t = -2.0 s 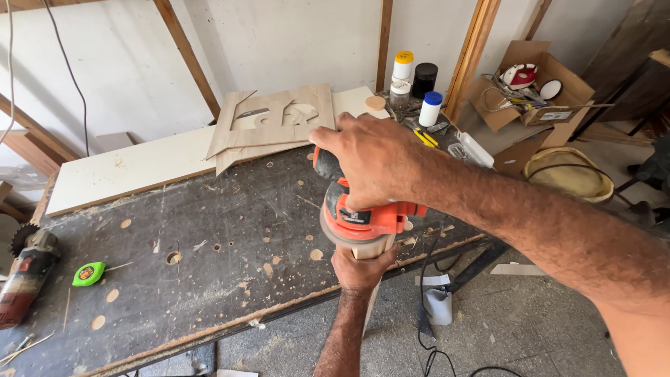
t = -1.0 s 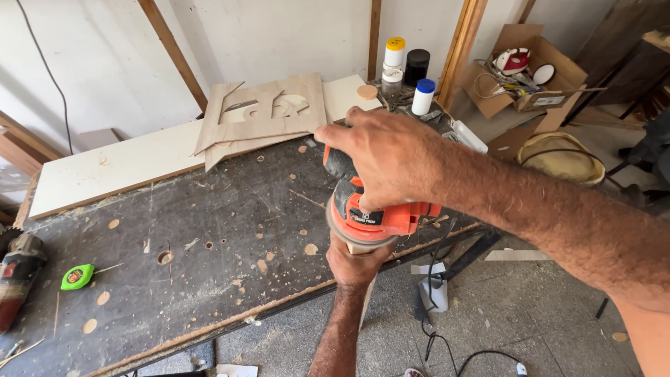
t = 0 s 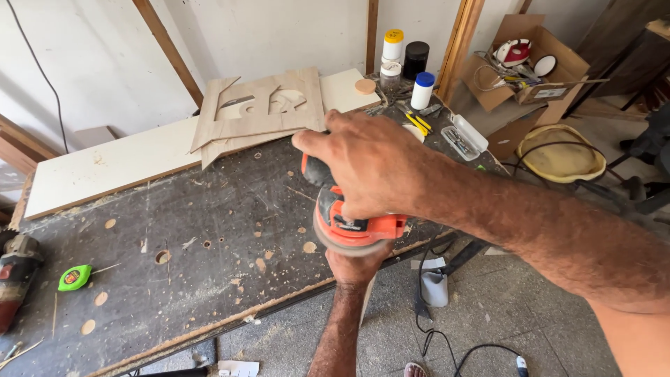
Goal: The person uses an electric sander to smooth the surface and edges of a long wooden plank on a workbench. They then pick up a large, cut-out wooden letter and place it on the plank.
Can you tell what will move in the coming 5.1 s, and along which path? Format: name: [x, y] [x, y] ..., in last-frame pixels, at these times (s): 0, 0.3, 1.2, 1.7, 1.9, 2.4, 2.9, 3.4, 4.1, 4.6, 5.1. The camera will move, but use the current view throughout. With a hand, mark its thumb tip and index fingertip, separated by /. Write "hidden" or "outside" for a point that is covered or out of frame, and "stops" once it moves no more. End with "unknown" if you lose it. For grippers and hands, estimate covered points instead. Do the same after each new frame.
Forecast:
orange and black electric sander: [354, 213] [389, 191] [373, 196] [411, 178] [409, 179] [396, 176] [398, 173] [401, 177] [420, 189] [427, 242] [416, 260]
long pine plank: [367, 293] [363, 264] [364, 271] [356, 265] [355, 265] [352, 262] [351, 264] [351, 263] [371, 267] [386, 309] [387, 311]
left hand: [393, 239]/[347, 216] [391, 240]/[346, 239] [389, 238]/[342, 231] [383, 242]/[342, 231] [382, 241]/[341, 231] [379, 236]/[338, 234] [376, 237]/[337, 234] [377, 237]/[337, 234] [413, 252]/[371, 247] [473, 273]/[423, 239] [472, 270]/[429, 261]
right hand: [347, 205]/[313, 161] [376, 197]/[346, 124] [362, 202]/[324, 138] [417, 188]/[409, 119] [416, 186]/[411, 120] [412, 191]/[398, 115] [413, 179]/[398, 115] [417, 188]/[404, 119] [436, 200]/[400, 121] [428, 232]/[370, 202] [417, 251]/[380, 238]

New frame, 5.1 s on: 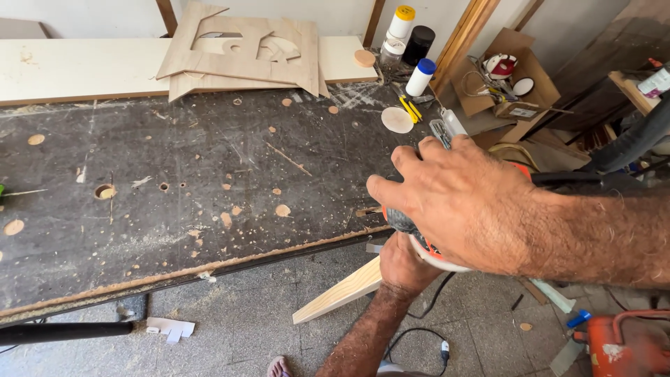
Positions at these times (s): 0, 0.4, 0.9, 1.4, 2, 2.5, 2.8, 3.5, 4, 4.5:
orange and black electric sander: [429, 228] [428, 228] [431, 227] [436, 226] [442, 188] [429, 202] [438, 187] [441, 183] [420, 199] [429, 193]
long pine plank: [361, 281] [360, 280] [362, 279] [360, 278] [338, 267] [335, 276] [331, 263] [326, 263] [323, 271] [323, 273]
left hand: [451, 252]/[413, 238] [448, 251]/[412, 238] [449, 256]/[417, 226] [441, 249]/[410, 221] [412, 241]/[369, 225] [407, 239]/[375, 218] [400, 232]/[356, 220] [386, 234]/[344, 221] [390, 237]/[350, 217] [385, 251]/[348, 237]
right hand: [431, 219]/[395, 200] [433, 214]/[396, 201] [440, 212]/[389, 189] [445, 220]/[396, 191] [455, 211]/[419, 114] [441, 218]/[407, 125] [446, 211]/[436, 113] [451, 197]/[447, 109] [418, 226]/[432, 137] [418, 186]/[410, 126]

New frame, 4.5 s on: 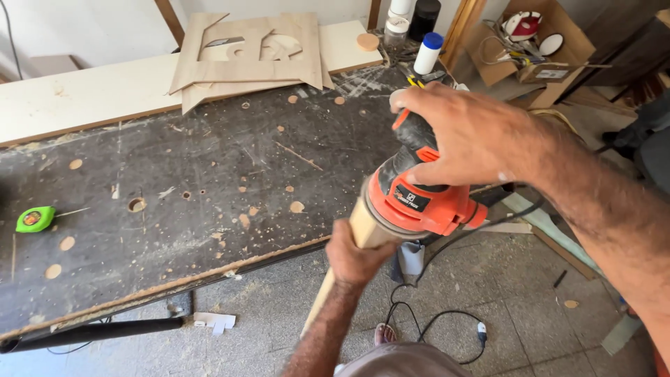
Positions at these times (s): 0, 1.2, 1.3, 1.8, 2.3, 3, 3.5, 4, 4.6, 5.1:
orange and black electric sander: [421, 183] [347, 224] [354, 218] [417, 188] [434, 157] stops
long pine plank: [337, 267] [313, 298] [317, 287] [316, 264] [338, 265] [333, 276] [281, 262] [221, 279] [244, 219] [238, 205]
left hand: [397, 241]/[359, 230] [364, 274]/[321, 256] [357, 274]/[313, 256] [333, 272]/[288, 267] [366, 262]/[325, 248] [340, 288]/[332, 256] [294, 264]/[301, 228] [274, 244]/[279, 222] [290, 177]/[288, 154] [288, 134]/[276, 130]
right hand: [409, 177]/[398, 116] [351, 228]/[314, 159] [347, 217]/[319, 148] [405, 182]/[405, 155] [360, 229]/[337, 188] [436, 193]/[420, 178] [421, 192]/[412, 203] [397, 198]/[391, 203] [329, 137]/[336, 128] [307, 88]/[305, 90]

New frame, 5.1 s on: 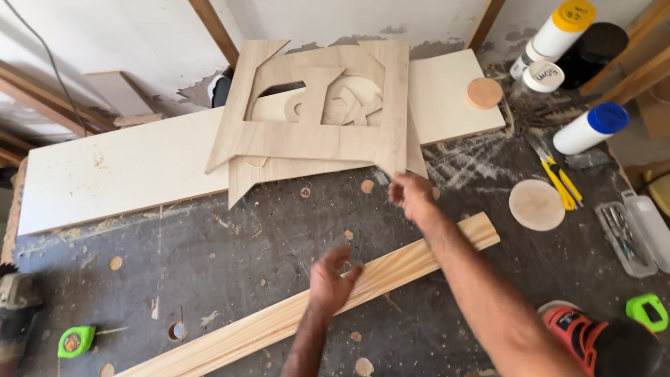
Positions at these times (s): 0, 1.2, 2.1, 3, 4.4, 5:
long pine plank: [309, 306] [309, 306] [309, 306] [309, 306] [260, 301] [247, 316]
large cut-out wooden letter E: [314, 105] [188, 250] [122, 324] [162, 317] [198, 302] [147, 322]
left hand: [364, 265]/[348, 246] outside outside outside outside outside
right hand: [393, 179]/[390, 182] [297, 332]/[308, 310] [184, 363]/[193, 357] [223, 355]/[230, 345] [225, 348]/[227, 340] [178, 372]/[190, 365]

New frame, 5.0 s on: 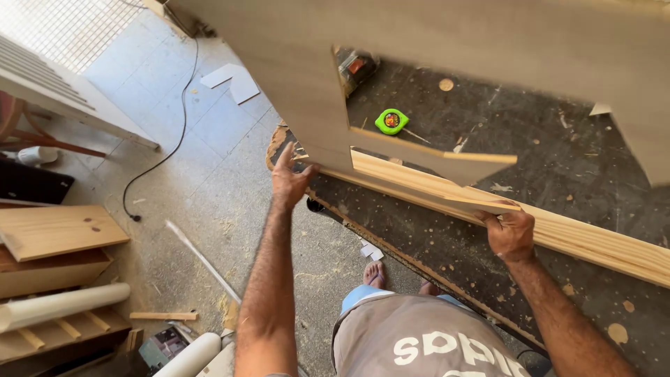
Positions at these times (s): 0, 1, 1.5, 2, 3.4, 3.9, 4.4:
long pine plank: [492, 212] [512, 216] [515, 216] [532, 223] stops
large cut-out wooden letter E: [408, 150] [512, 155] [519, 146] [507, 147] [399, 159] [408, 171] [425, 169]
left hand: [316, 165]/[289, 141] [335, 168]/[334, 168] [328, 156]/[328, 159] [293, 161]/[283, 140] [289, 120]/[304, 129] [298, 136]/[320, 136] [305, 132]/[326, 115]
right hand: [472, 210]/[484, 213] [550, 248]/[560, 255] [551, 249]/[561, 249] [542, 244]/[567, 270] [492, 215]/[492, 207] [486, 222]/[487, 218] [508, 231]/[507, 226]

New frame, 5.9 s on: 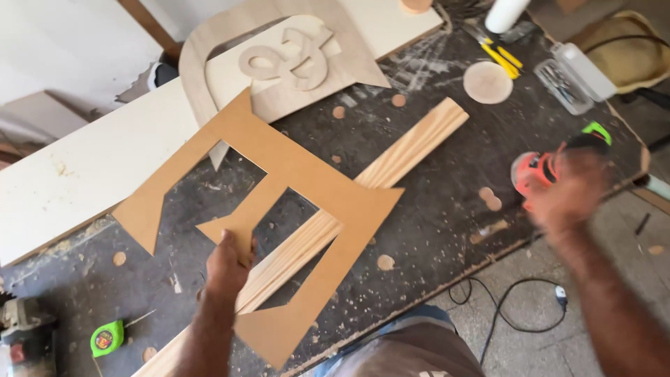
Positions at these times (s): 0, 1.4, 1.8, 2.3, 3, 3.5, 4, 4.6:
orange and black electric sander: [557, 170] [363, 193] [343, 206] [320, 225] [383, 169] [336, 208] [280, 263] [226, 317]
large cut-out wooden letter E: [264, 199] [250, 170] [246, 174] [246, 170] [248, 167] [248, 169] stops
left hand: [224, 227]/[238, 231] [244, 241]/[239, 248] [237, 253]/[239, 260] [235, 251]/[238, 258] [231, 260]/[235, 266] [235, 257]/[240, 260] [234, 245]/[243, 252] [233, 241]/[245, 247]
right hand: [517, 175]/[555, 156] [367, 189]/[358, 151] [344, 199]/[338, 166] [320, 221]/[314, 191] [380, 163]/[383, 129] [335, 204]/[328, 174] [287, 266]/[271, 234] [240, 325]/[215, 300]

